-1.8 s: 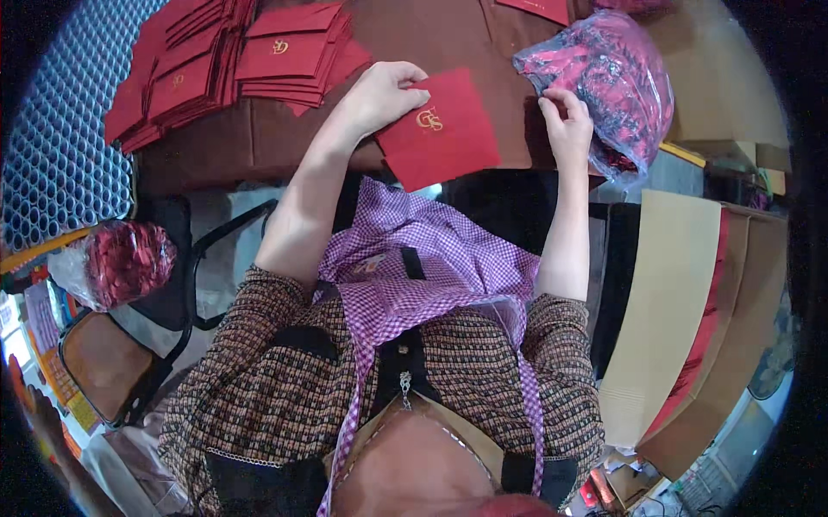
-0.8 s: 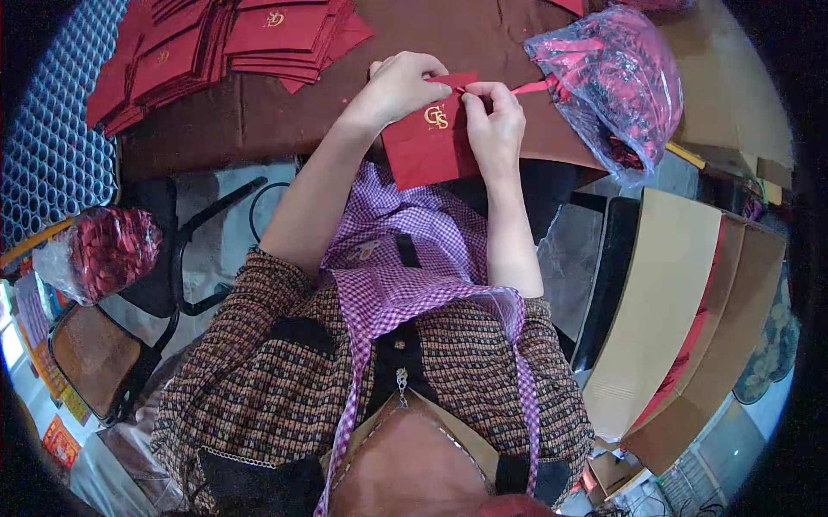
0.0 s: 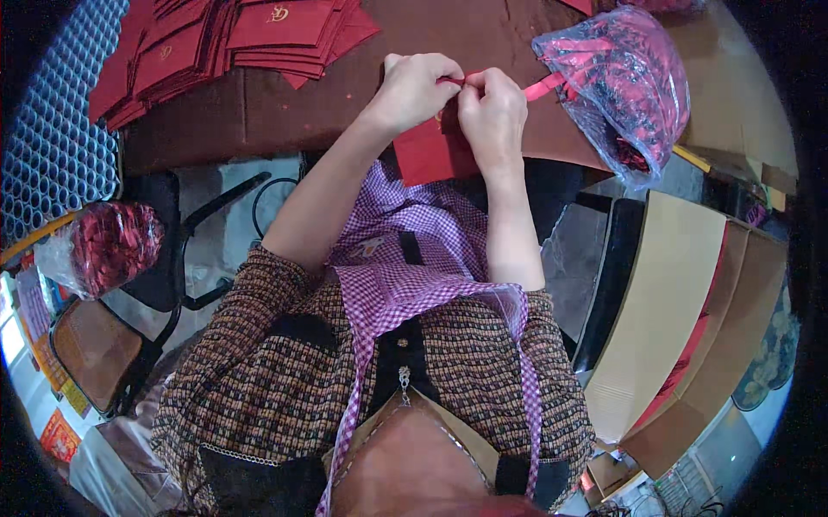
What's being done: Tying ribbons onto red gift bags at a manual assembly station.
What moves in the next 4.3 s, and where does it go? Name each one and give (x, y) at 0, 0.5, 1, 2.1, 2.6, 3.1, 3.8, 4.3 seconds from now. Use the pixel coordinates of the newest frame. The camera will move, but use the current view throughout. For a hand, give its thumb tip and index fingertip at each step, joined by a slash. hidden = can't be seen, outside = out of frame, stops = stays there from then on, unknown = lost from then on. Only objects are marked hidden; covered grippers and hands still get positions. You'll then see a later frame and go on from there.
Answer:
red gift bag with gold logo: (436, 136) (458, 127) (478, 131) (470, 129) (457, 143) (448, 151) (433, 162) (427, 148)
red satin ribbon: (540, 88) (485, 98) (505, 118) (491, 119) (494, 123) (491, 134) (477, 147) (477, 119)
left hand: (454, 87)/(456, 74) (462, 93)/(461, 82) (464, 114)/(475, 104) (471, 107)/(479, 100) (475, 110)/(465, 93) (473, 114)/(463, 102) (456, 128)/(452, 115) (446, 105)/(441, 96)
right hand: (472, 84)/(476, 81) (508, 83)/(504, 72) (506, 98)/(504, 93) (492, 93)/(494, 94) (498, 107)/(496, 108) (494, 120)/(494, 119) (479, 125)/(474, 127) (466, 58)/(450, 54)

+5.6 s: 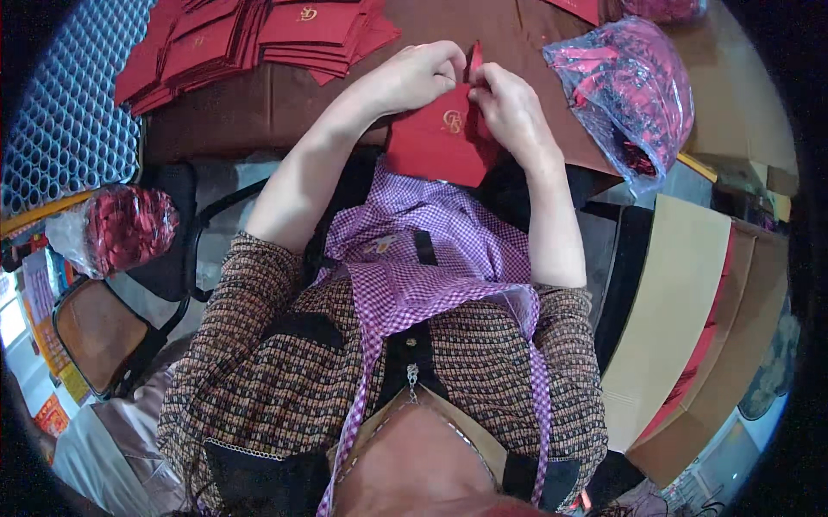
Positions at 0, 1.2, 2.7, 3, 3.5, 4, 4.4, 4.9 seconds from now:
red gift bag with gold logo: (442, 137) (452, 135) (456, 123) (459, 122) (469, 130) (475, 140) (467, 139) (474, 84)
red satin ribbon: (475, 88) (477, 64) (504, 66) (509, 67) (473, 134) (464, 129) (474, 70) (454, 38)
left hand: (451, 81)/(456, 68) (439, 102)/(439, 91) (453, 106)/(454, 95) (455, 108)/(457, 98) (462, 116)/(472, 106) (463, 115)/(471, 106) (442, 106)/(444, 95) (445, 80)/(447, 56)
right hand: (481, 86)/(481, 74) (465, 108)/(469, 106) (472, 108)/(475, 106) (474, 104)/(480, 100) (498, 105)/(499, 96) (483, 101)/(480, 106) (559, 59)/(555, 59) (462, 179)/(464, 109)

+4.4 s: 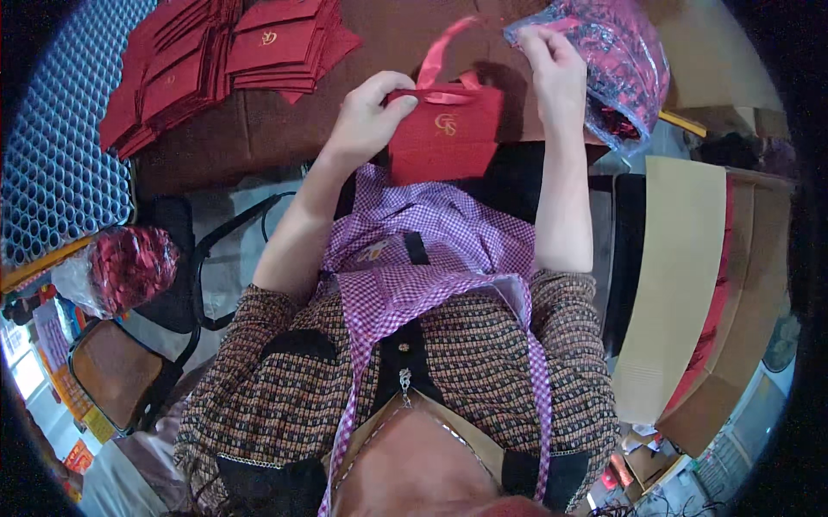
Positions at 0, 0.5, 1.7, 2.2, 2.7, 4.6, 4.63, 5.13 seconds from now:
red gift bag with gold logo: (444, 134) (430, 79) (434, 117) (437, 132) (438, 127) (451, 120) (458, 119) (446, 130)
red satin ribbon: (440, 65) (410, 37) (413, 53) (421, 64) (424, 58) (433, 48) (438, 48) (440, 54)
red satin ribbon: hidden hidden (545, 68) (521, 86) (521, 78) (528, 66) (534, 68) (531, 76)
left hand: (414, 105)/(415, 94) (407, 79)/(407, 55) (421, 80)/(416, 69) (424, 88)/(417, 82) (428, 82)/(422, 75) (450, 83)/(450, 85) (451, 84)/(452, 85) (440, 86)/(444, 72)
right hand: (522, 39)/(519, 40) (442, 174)/(430, 104) (530, 95)/(522, 84) (450, 88)/(452, 79) (449, 77)/(453, 76) (467, 77)/(468, 80) (469, 77)/(470, 80) (457, 86)/(463, 83)

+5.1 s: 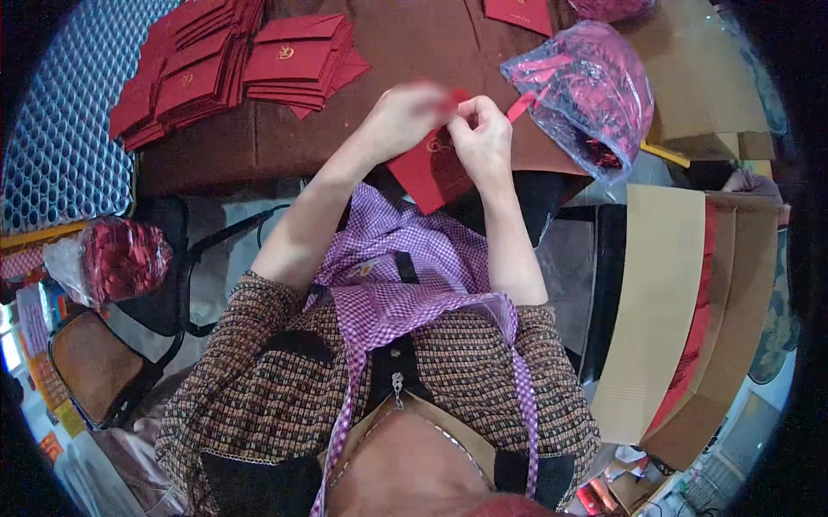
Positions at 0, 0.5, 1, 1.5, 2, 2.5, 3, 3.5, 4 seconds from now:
red gift bag with gold logo: (437, 158) (429, 161) (429, 153) (412, 158) (402, 172) (400, 182) (418, 190) (434, 196) hidden
red satin ribbon: (439, 84) (440, 90) (465, 102) (455, 108) (452, 117) (365, 162) hidden hidden hidden
red satin ribbon: (520, 107) (465, 142) (471, 158) (457, 159) (477, 116) (433, 132) hidden hidden hidden
left hand: (437, 114)/(441, 101) (441, 124)/(451, 120) (443, 136)/(453, 126) (438, 124)/(442, 111) (431, 145)/(430, 135) (401, 111)/(394, 106) (389, 148)/(387, 145) (387, 204)/(387, 192) unknown
right hand: (452, 114)/(458, 112) (471, 111)/(470, 104) (462, 131)/(459, 125) (455, 128)/(451, 127) (520, 76)/(516, 73) (476, 116)/(478, 110) (434, 146)/(435, 139) (449, 175)/(448, 168) (407, 115)/(406, 110)

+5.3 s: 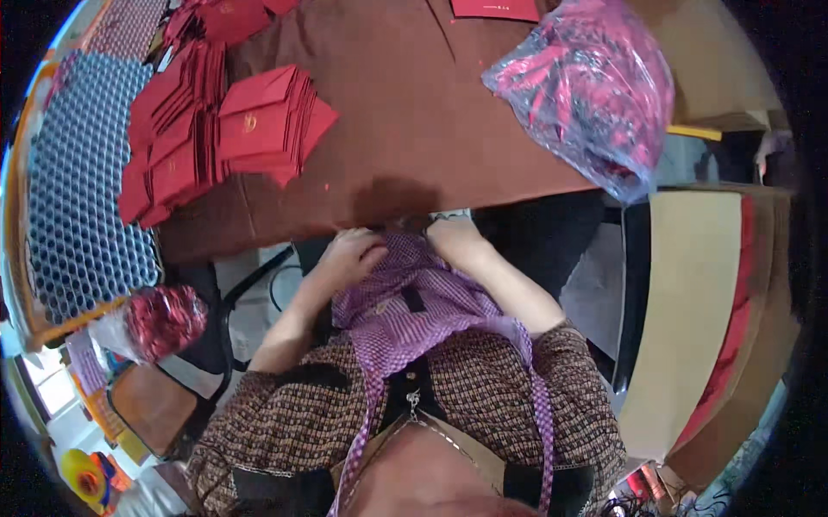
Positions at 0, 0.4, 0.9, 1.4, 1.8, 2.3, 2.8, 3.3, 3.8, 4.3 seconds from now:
red gift bag with gold logo: hidden (481, 171) (468, 70) (442, 181) (448, 201) (445, 209) (444, 216) (442, 213) (434, 217) (429, 220)
red satin ribbon: hidden (390, 210) (351, 41) (411, 99) (442, 121) (446, 125) (446, 121) (433, 117) stops
red satin ribbon: hidden (441, 249) (377, 17) (442, 120) (478, 138) (502, 167) (453, 142) (447, 160) (446, 157) (442, 163)
left hand: (387, 255)/(385, 244) (338, 183)/(322, 151) (392, 169)/(381, 143) (396, 163)/(396, 150) (404, 171)/(408, 160) (408, 166)/(419, 155) (413, 178)/(418, 160) (414, 168)/(420, 161) (418, 178)/(422, 166) (420, 179)/(416, 164)
right hand: (441, 230)/(438, 226) (549, 154)/(539, 122) (532, 101)/(524, 81) (501, 185)/(505, 194) (482, 102)/(480, 93) (538, 115)/(526, 77) (457, 163)/(455, 152) (451, 166)/(447, 150) (437, 174)/(443, 158) (436, 177)/(445, 165)

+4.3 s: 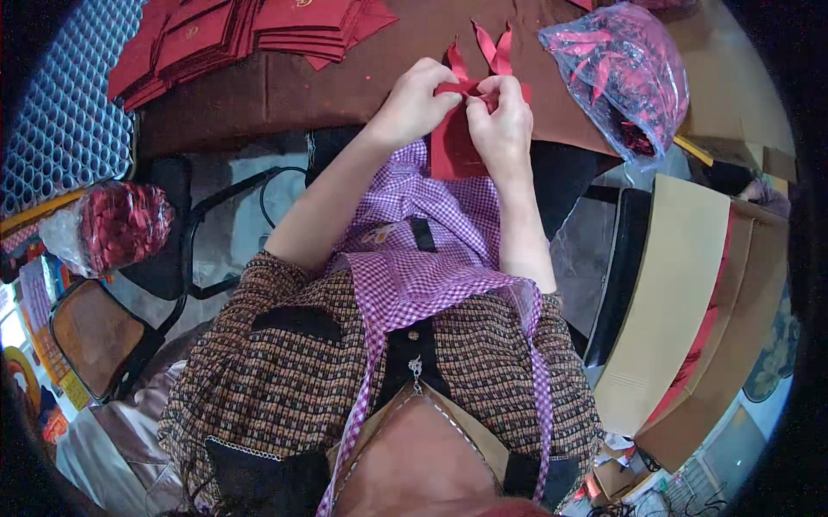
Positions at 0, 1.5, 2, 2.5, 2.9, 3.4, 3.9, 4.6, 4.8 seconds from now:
red gift bag with gold logo: (462, 134) (479, 137) (471, 172) (468, 75) outside outside stops
red satin ribbon: (485, 45) (514, 74) hidden hidden hidden hidden hidden hidden hidden
red satin ribbon: (492, 80) (503, 146) (516, 103) (457, 22) hidden outside outside stops
red gift bag with gold logo: (307, 10) (307, 10) (307, 10) (307, 10) (307, 10) (307, 10) (307, 10) (302, 3) outside
left hand: (455, 98)/(454, 84) (488, 114)/(502, 106) (474, 117)/(485, 107) (430, 30)/(429, 16) outside (471, 183)/(481, 179) (419, 195)/(424, 199) (404, 149)/(408, 141) (412, 155)/(418, 146)
right hand: (475, 97)/(486, 88) (502, 112)/(492, 108) (549, 63)/(540, 62) (531, 89)/(525, 68) outside outside (548, 43)/(536, 38) outside outside

